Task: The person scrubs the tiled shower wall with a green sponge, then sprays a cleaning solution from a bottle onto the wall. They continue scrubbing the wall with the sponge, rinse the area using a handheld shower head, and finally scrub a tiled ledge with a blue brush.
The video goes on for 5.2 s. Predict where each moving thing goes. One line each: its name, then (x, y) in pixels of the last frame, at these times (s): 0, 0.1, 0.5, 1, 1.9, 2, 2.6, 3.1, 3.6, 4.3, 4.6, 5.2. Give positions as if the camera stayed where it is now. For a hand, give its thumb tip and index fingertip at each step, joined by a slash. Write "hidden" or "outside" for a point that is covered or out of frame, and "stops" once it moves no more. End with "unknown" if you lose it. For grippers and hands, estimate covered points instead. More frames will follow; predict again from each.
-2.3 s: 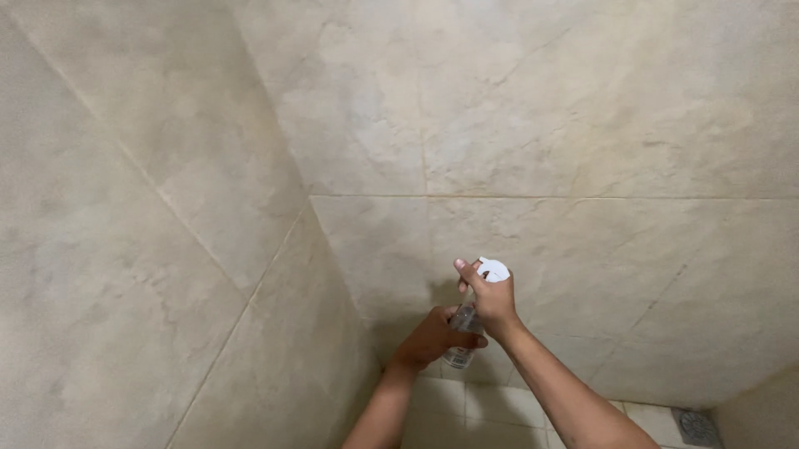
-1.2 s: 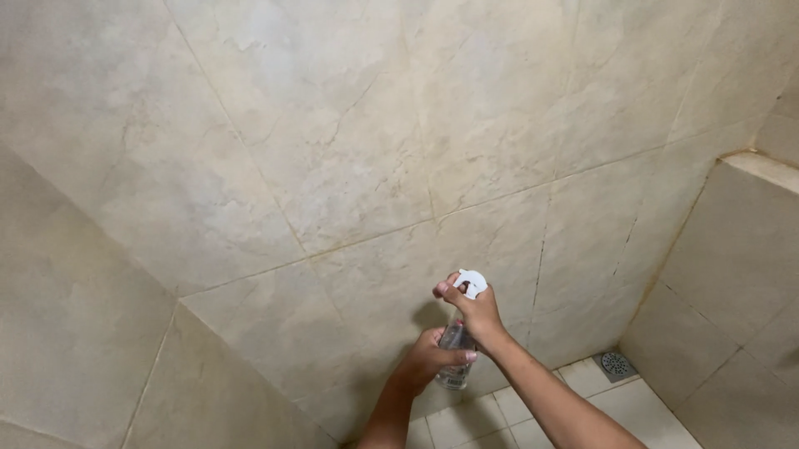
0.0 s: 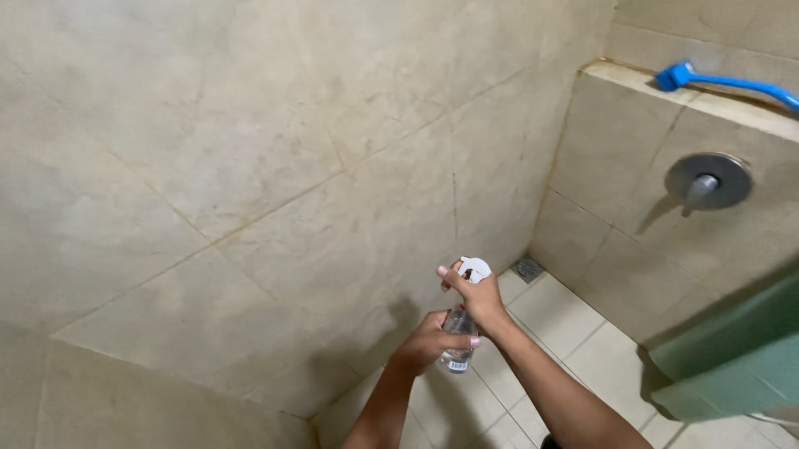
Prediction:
clear spray bottle with white trigger: (462, 321) (470, 317) (523, 305) (601, 300) (747, 370) (774, 386) outside outside outside outside outside outside
left hand: (476, 340)/(476, 330) (484, 338)/(481, 331) (537, 327)/(531, 317) (616, 324)/(607, 314) (740, 398)/(732, 377) (763, 415)/(753, 392) outside outside outside outside outside outside
right hand: (441, 271)/(450, 283) (453, 265)/(463, 283) (495, 253)/(508, 272) (566, 248)/(574, 264) (727, 300)/(716, 301) (751, 317)/(738, 314) outside outside outside outside outside outside

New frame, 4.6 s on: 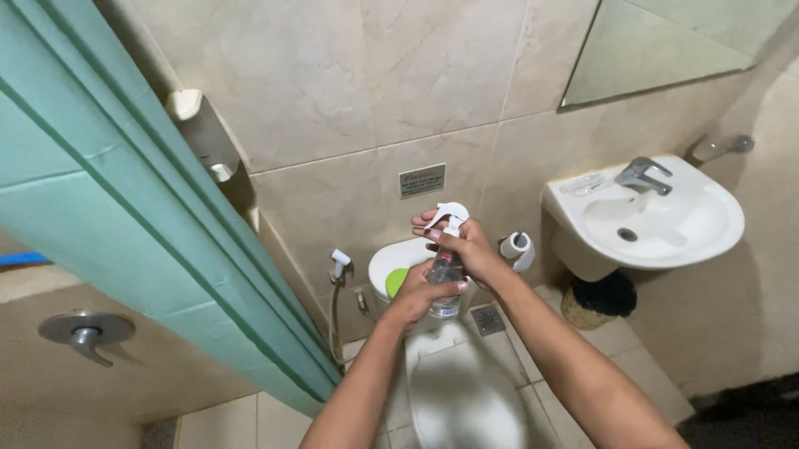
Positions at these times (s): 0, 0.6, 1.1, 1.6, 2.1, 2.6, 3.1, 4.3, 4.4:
clear spray bottle with white trigger: (447, 266) (469, 213) (444, 199) (441, 215) (450, 222) (458, 223) stops
left hand: (463, 287)/(458, 272) (488, 230)/(472, 213) (459, 216)/(449, 200) (447, 227)/(440, 209) (432, 219)/(421, 202) (434, 223)/(419, 207) (445, 247)/(424, 227) (263, 448)/(222, 436) outside/(215, 439)
right hand: (433, 233)/(425, 217) (457, 199)/(444, 187) (435, 187)/(426, 177) (434, 210)/(428, 194) (445, 218)/(440, 203) (452, 222)/(458, 198) (468, 234)/(468, 208) (304, 399)/(290, 362) (300, 401)/(285, 363)

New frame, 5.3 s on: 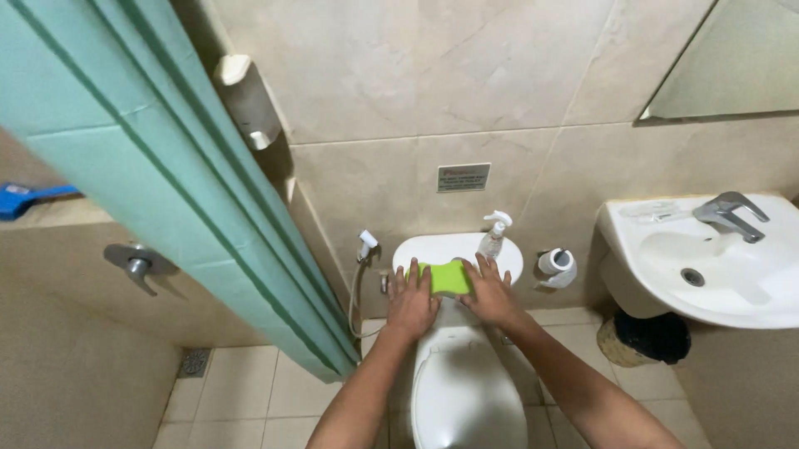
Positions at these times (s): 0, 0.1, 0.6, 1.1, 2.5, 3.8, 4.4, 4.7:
green sponge: (446, 278) (446, 278) (452, 266) (443, 251) (91, 446) outside outside outside
left hand: (437, 300)/(426, 266) (442, 304)/(429, 267) (439, 284)/(448, 253) (435, 271)/(429, 238) outside outside outside outside
right hand: (460, 300)/(464, 260) (461, 304)/(465, 265) (468, 290)/(464, 248) (458, 260)/(450, 233) (134, 434)/(87, 419) outside outside outside

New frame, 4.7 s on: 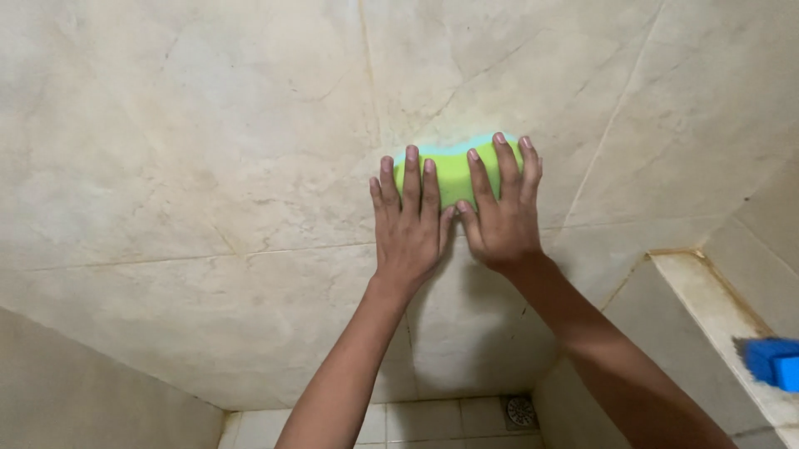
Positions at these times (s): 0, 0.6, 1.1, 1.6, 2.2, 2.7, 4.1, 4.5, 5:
green sponge: (454, 173) (452, 238) (452, 195) (449, 183) (441, 245) (442, 207) (393, 211) (395, 241) (380, 211)
left hand: (452, 207)/(428, 161) (428, 264)/(430, 228) (425, 221)/(431, 181) (448, 218)/(428, 177) (425, 278)/(421, 246) (398, 246)/(423, 202) (384, 244)/(381, 201) (361, 283)/(384, 234) (371, 254)/(362, 204)
right hand: (462, 200)/(472, 153) (478, 254)/(465, 226) (491, 223)/(471, 180) (462, 216)/(467, 169) (468, 267)/(452, 239) (470, 230)/(460, 198) (419, 242)/(406, 194) (415, 267)/(401, 229) (405, 240)/(391, 198)

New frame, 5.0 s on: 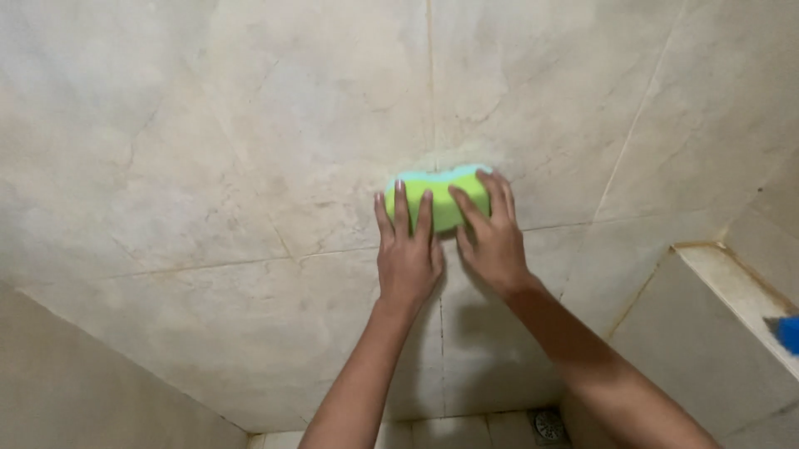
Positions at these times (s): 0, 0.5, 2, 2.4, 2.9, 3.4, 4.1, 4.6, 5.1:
green sponge: (441, 200) (424, 240) (393, 250) (375, 215) (377, 230) (360, 196) (335, 257) (307, 244) (320, 248)
left hand: (431, 239)/(428, 191) (397, 279)/(416, 232) (367, 290)/(384, 247) (358, 254)/(358, 208) (346, 269)/(362, 226) (344, 237)/(346, 189) (309, 290)/(319, 255) (291, 280)/(298, 239) (291, 286)/(305, 241)
right hand: (460, 226)/(451, 187) (444, 267)/(432, 228) (412, 273)/(400, 242) (400, 238)/(386, 202) (403, 259)/(384, 221) (389, 221)/(370, 183) (359, 283)/(348, 250) (333, 268)/(316, 229) (345, 269)/(330, 238)

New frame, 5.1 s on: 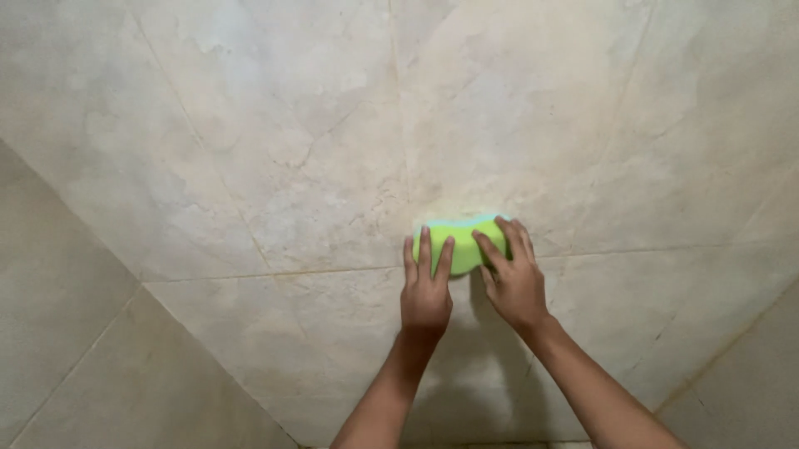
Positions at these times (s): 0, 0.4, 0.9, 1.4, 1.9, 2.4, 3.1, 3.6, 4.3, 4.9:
green sponge: (461, 246) (457, 214) (435, 267) (424, 211) (403, 198) (403, 240) (360, 196) (355, 239) (316, 198) (316, 257)
left hand: (425, 284)/(450, 238) (447, 243)/(444, 204) (425, 296)/(422, 264) (390, 252)/(417, 203) (397, 227)/(398, 190) (374, 275)/(390, 237) (340, 231)/(347, 191) (342, 272)/(344, 231) (303, 230)/(305, 190) (304, 284)/(303, 255)
right hand: (482, 269)/(473, 236) (473, 241)/(467, 202) (452, 293)/(444, 259) (443, 238)/(440, 202) (419, 225)/(417, 183) (423, 266)/(409, 229) (388, 223)/(372, 186) (372, 263)/(358, 225) (342, 226)/(329, 190) (339, 283)/(322, 251)

